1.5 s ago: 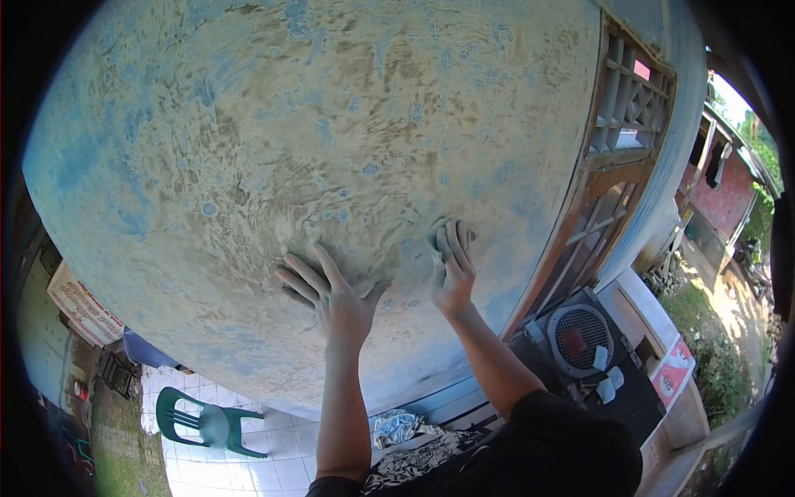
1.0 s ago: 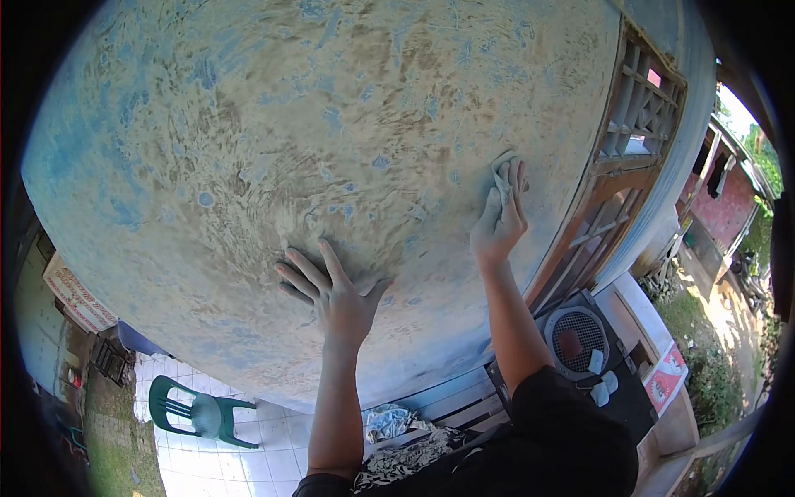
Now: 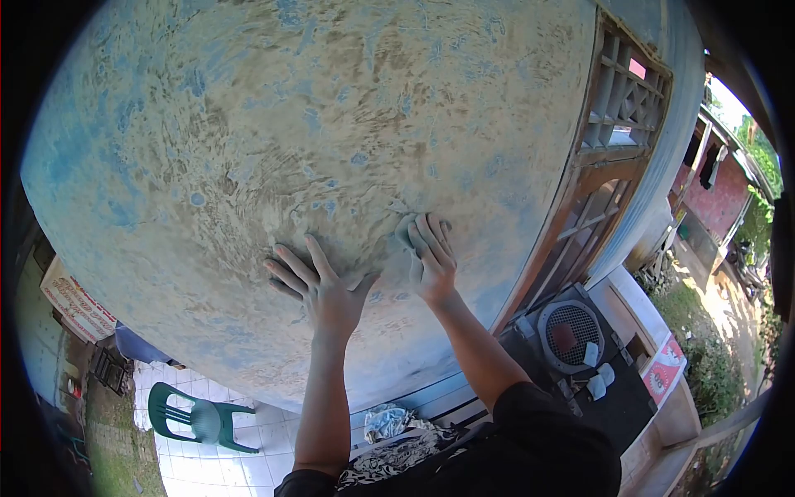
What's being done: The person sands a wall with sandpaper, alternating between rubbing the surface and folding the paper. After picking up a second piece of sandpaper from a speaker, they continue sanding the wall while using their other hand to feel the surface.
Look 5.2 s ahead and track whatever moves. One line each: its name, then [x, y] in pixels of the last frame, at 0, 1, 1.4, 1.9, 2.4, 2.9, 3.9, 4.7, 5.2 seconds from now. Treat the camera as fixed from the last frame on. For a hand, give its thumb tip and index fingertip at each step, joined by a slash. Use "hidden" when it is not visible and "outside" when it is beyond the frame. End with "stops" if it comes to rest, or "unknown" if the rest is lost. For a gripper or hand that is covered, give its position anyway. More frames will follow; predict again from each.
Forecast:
folded gray-blue sandpaper: [415, 230] [424, 191] [428, 196] [431, 214] [460, 182] [466, 230] [448, 205] stops
right hand: [414, 239]/[412, 220] [432, 209]/[433, 184] [425, 214]/[425, 190] [426, 227]/[431, 205] [446, 201]/[446, 177] [456, 230]/[461, 208] [430, 212]/[423, 186] [429, 207]/[421, 191] [441, 206]/[426, 192]

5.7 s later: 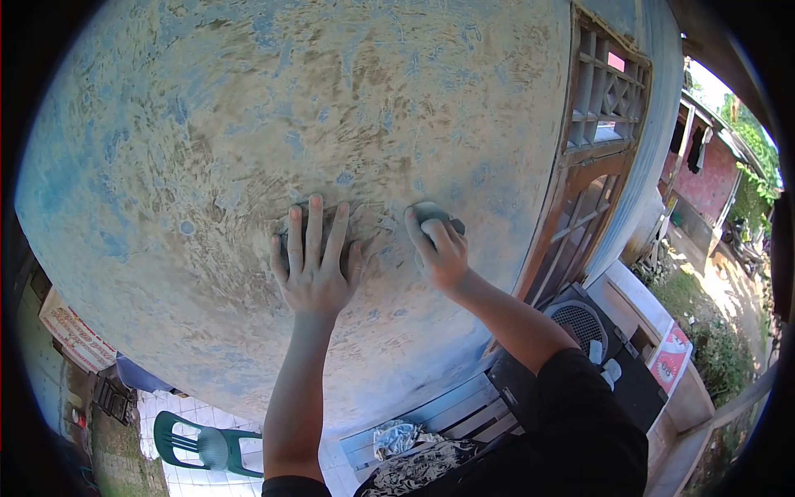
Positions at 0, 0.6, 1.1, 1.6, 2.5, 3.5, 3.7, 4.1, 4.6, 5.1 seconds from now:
folded gray-blue sandpaper: [435, 217] [454, 200] [437, 213] [438, 215] [446, 183] [437, 176] [426, 225] [432, 205] [448, 186] [434, 208]
left hand: [353, 241]/[340, 206] [352, 247]/[344, 213] [352, 250]/[344, 217] [355, 248]/[352, 212] [356, 224]/[367, 185] [353, 225]/[365, 186] [354, 229]/[367, 193] [361, 232]/[369, 196] stops
right hand: [422, 225]/[410, 207] [434, 214]/[427, 192] [427, 221]/[415, 199] [417, 228]/[407, 208] [430, 199]/[413, 181] [426, 209]/[414, 192] [425, 240]/[405, 227] [426, 226]/[404, 213] [433, 206]/[418, 189] [429, 223]/[406, 214]

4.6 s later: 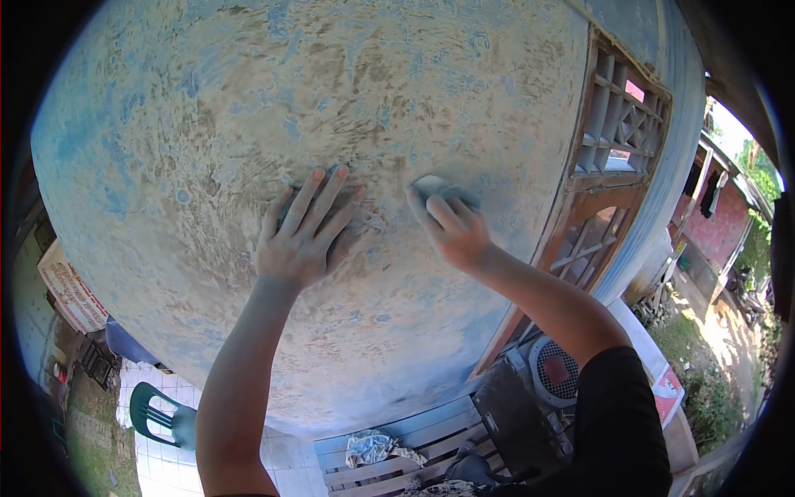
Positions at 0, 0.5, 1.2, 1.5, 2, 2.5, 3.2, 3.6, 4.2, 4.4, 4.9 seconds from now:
folded gray-blue sandpaper: [443, 193] [427, 214] [420, 219] [415, 232] [447, 187] [434, 215] [430, 210] [417, 234] [451, 188] [419, 231] [390, 160]
right hand: [426, 211]/[412, 192] [420, 229]/[397, 216] [417, 241]/[390, 230] [414, 242]/[387, 231] [434, 209]/[407, 191] [417, 229]/[398, 212] [418, 224]/[403, 200] [411, 241]/[390, 221] [431, 212]/[413, 184] [410, 248]/[381, 232] [379, 185]/[350, 158]

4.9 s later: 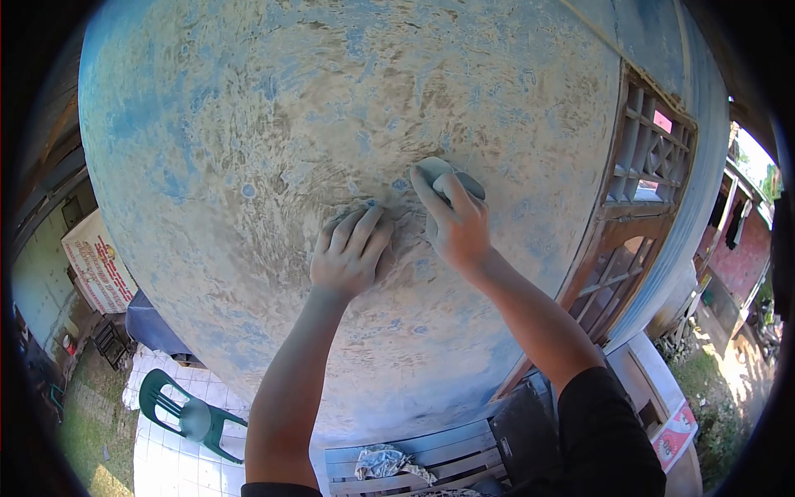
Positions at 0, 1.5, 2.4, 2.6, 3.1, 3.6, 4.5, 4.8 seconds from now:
folded gray-blue sandpaper: [447, 180] [437, 179] [432, 193] [432, 182] [433, 191] [435, 199] [383, 280] [363, 285]
left hand: [385, 240]/[387, 223] [375, 228]/[366, 184] unknown
right hand: [435, 202]/[413, 174] [422, 206]/[396, 184] [416, 213]/[396, 186] [414, 207]/[394, 179] [418, 209]/[397, 180] [420, 218]/[399, 192] [383, 277]/[370, 269] [376, 290]/[375, 290]

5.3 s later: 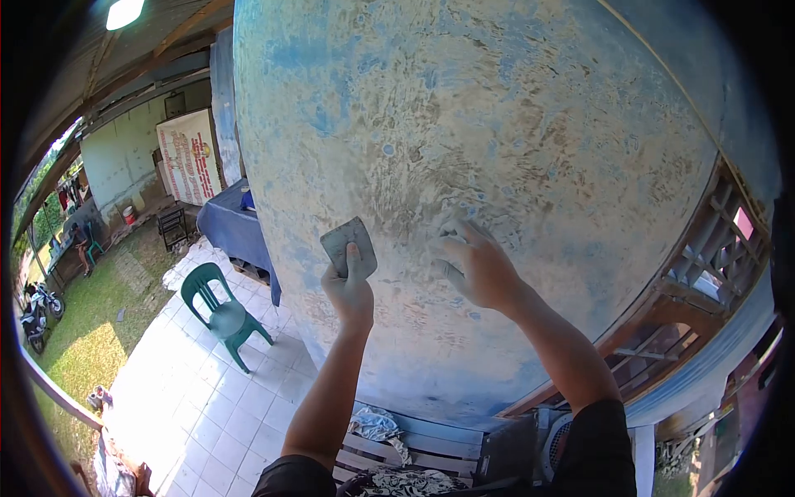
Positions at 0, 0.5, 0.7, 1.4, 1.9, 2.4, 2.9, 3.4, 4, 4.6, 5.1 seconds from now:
folded gray-blue sandpaper: [349, 247] [296, 231] [322, 232] [289, 214] [294, 233] [291, 221] [281, 215] [296, 228] [283, 215] [293, 228] [280, 214]
left hand: [355, 246]/[365, 248] [305, 229]/[311, 236] [328, 235]/[325, 231] [296, 220]/[288, 208] [297, 227]/[294, 223] [295, 224]/[295, 220] [291, 222]/[287, 213] [303, 229]/[292, 216] [290, 221]/[290, 219] [294, 227]/[292, 222] [289, 214]/[295, 225]
right hand: [446, 267]/[438, 244] [393, 208]/[374, 192] [350, 199]/[337, 183] [313, 192]/[309, 183] [316, 207]/[313, 198] [315, 208]/[317, 203] [316, 212]/[316, 203] [315, 212]/[316, 204] [317, 218]/[315, 209] stops

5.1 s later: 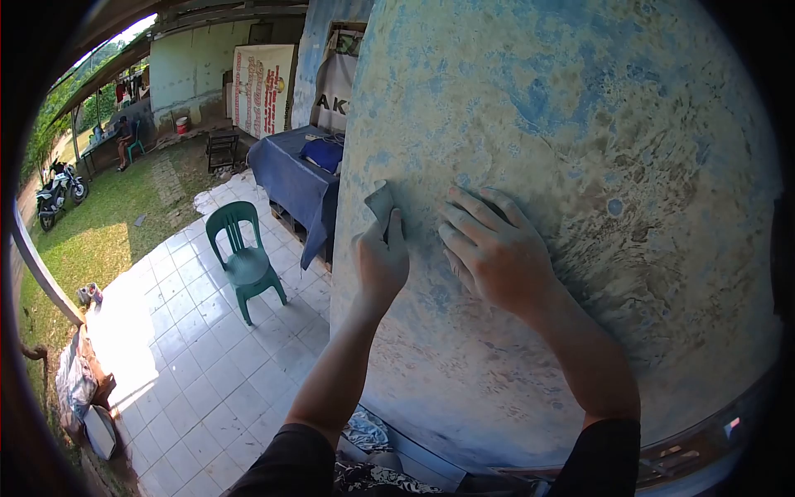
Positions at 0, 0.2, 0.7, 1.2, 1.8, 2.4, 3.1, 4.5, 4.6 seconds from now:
folded gray-blue sandpaper: [381, 206] [404, 245] [426, 228] [436, 232] [399, 210] [395, 215] [408, 203] [407, 229] [405, 212]
left hand: [396, 213]/[399, 230] [409, 249]/[405, 229] [444, 259]/[422, 217] [446, 264]/[436, 222] [404, 230]/[389, 197] [390, 233]/[389, 207] [393, 221]/[395, 189] [397, 237]/[394, 212] [400, 224]/[392, 198]
right hand: [454, 250]/[451, 232] [452, 251]/[449, 232] [439, 269]/[430, 231] [449, 252]/[433, 210] [474, 229]/[455, 195] [463, 211]/[452, 182] [451, 226]/[446, 204] [449, 233]/[444, 208] [448, 231]/[443, 208]

